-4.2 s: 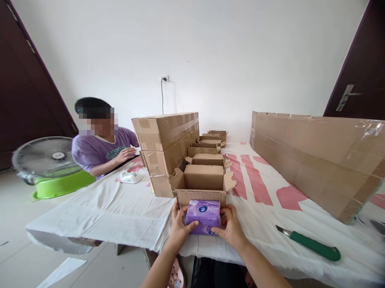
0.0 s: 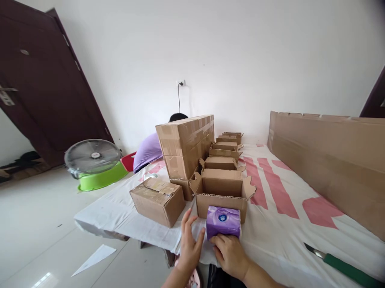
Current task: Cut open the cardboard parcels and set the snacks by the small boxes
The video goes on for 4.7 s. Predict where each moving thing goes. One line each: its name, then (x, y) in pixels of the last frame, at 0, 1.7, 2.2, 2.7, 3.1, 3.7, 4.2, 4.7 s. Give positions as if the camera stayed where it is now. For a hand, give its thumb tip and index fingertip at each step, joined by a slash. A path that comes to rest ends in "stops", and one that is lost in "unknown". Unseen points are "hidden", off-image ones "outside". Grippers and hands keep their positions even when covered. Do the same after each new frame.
purple tissue pack: (223, 223) (222, 207) (223, 190) stops
taped cardboard parcel: (158, 202) hidden hidden hidden (213, 231) (242, 231) stops
green utility knife: (343, 268) (343, 268) (343, 268) (343, 268) (343, 268) (326, 244) (239, 203) hidden
small open cardboard box: (221, 194) (221, 194) (226, 171) stops
small open cardboard box: (220, 165) (220, 165) (226, 151) stops
right hand: (216, 248)/(209, 243) (213, 226)/(208, 210) (208, 208)/(210, 194) (214, 284)/(212, 243) outside (329, 246)/(321, 237) (244, 203)/(237, 199) unknown

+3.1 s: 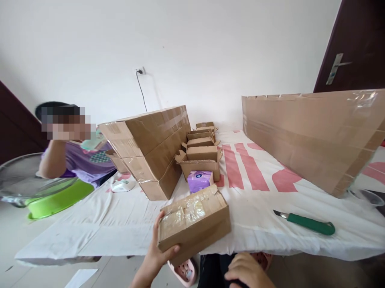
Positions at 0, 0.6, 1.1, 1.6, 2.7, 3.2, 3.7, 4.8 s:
taped cardboard parcel: (194, 224) (220, 216) (221, 217) (220, 217) (218, 219) (219, 218) (218, 217) (212, 215)
green utility knife: (306, 223) (288, 208) (209, 193) hidden hidden hidden hidden (287, 228)
left hand: (179, 240)/(163, 212) (195, 235)/(197, 207) (195, 236)/(191, 200) (195, 236)/(191, 200) (194, 237)/(191, 200) (194, 235)/(191, 200) (195, 234)/(192, 202) (196, 228)/(193, 207)
right hand: (227, 284)/(222, 282) (290, 209)/(285, 203) (215, 192)/(209, 189) unknown

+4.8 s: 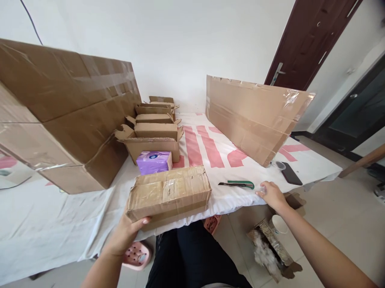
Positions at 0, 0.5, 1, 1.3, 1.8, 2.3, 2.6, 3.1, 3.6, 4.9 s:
taped cardboard parcel: (170, 196) (174, 196) (170, 202) (170, 206) (180, 196) (181, 199) (179, 195) (178, 196) (179, 197) (180, 189)
red snack packet: hidden hidden (176, 190) (176, 190) (176, 190) (176, 190) (176, 190) (176, 190) (176, 190) (160, 132)
left hand: (149, 213)/(146, 192) (149, 215)/(147, 190) (133, 214)/(143, 191) (118, 195)/(129, 187) (157, 203)/(151, 190) (141, 201)/(141, 205) (139, 190)/(139, 182) (151, 195)/(150, 174) (150, 200)/(152, 172) (145, 127)/(141, 126)
right hand: (258, 191)/(259, 187) (217, 186)/(215, 174) (200, 204)/(197, 203) (188, 216)/(194, 204) (202, 183)/(202, 181) (211, 180)/(204, 184) (211, 178)/(209, 175) (204, 192)/(199, 168) (202, 203)/(197, 168) (187, 147)/(191, 131)

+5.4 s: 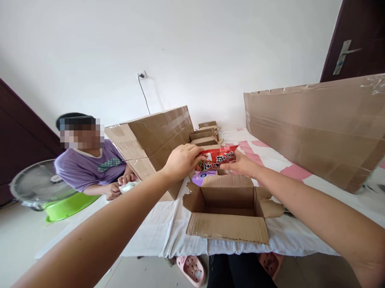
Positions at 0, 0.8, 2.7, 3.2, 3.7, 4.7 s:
taped cardboard parcel: (227, 210) (228, 214) (196, 177) stops
red snack packet: (215, 158) (267, 271) (221, 232) (223, 219) (203, 200) (196, 196)
left hand: (204, 156)/(202, 154) (202, 237)/(198, 210) (205, 197)/(204, 199) (214, 233)/(215, 208) (199, 207)/(193, 203) (202, 210)/(203, 207)
right hand: (218, 168)/(219, 153) (287, 263)/(270, 238) (235, 230)/(228, 222) (234, 223)/(231, 214) (233, 222)/(233, 208) (228, 228)/(227, 227)

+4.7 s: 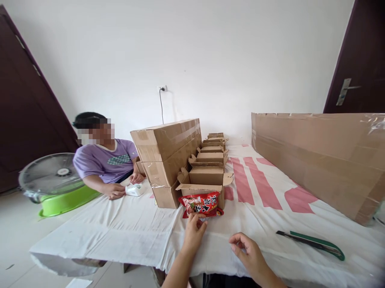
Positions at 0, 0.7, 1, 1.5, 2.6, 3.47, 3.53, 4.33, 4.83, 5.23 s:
cardboard parcel with black print: hidden hidden hidden hidden hidden (111, 174) (111, 174) (111, 174) (158, 214) (151, 220)
right hand: (232, 244)/(230, 244) (232, 244)/(231, 246) (232, 244)/(231, 246) (238, 238)/(237, 242) (235, 240)/(236, 245) (232, 242)/(234, 249) (231, 243)/(233, 250) (233, 247)/(233, 253) stops

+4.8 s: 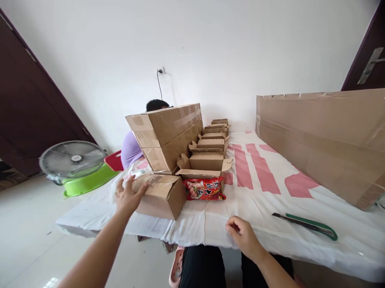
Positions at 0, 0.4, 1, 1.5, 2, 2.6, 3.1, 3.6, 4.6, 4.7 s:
green utility knife: (307, 225) (307, 225) (307, 225) (307, 225) (307, 225) (265, 187) (213, 198) (245, 199) (277, 206) (278, 203)
cardboard parcel with black print: (159, 196) (152, 201) (159, 212) (165, 222) (217, 224) (218, 228) (219, 235) (224, 227) (226, 222) (226, 222)
left hand: (145, 182)/(138, 178) (128, 200)/(129, 194) unknown
right hand: (227, 226)/(228, 231) (228, 227)/(228, 232) (227, 229)/(226, 232) (228, 225)/(227, 227) (262, 217)/(261, 213) (275, 191)/(265, 184) (228, 193)/(212, 190) (265, 192)/(241, 193) (298, 200)/(271, 198) (299, 198)/(273, 194)

